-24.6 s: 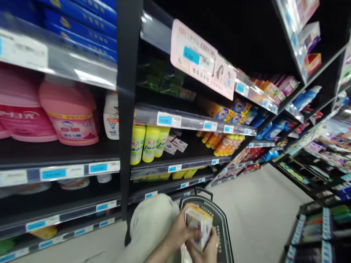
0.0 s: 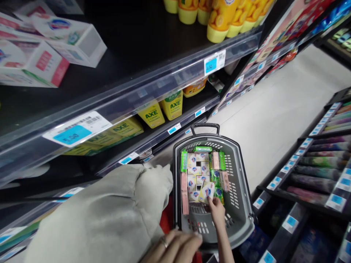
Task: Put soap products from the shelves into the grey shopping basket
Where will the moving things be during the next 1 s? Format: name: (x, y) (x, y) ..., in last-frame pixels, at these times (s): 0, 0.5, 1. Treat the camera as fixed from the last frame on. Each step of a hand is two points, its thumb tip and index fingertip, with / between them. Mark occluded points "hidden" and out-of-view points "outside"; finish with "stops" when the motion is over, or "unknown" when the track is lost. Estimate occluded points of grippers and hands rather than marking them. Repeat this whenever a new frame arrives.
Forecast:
white and yellow soap box: (207, 191) (205, 184) (218, 201)
right hand: (207, 196)/(208, 200) (203, 183)/(207, 183) (193, 224)/(188, 225)

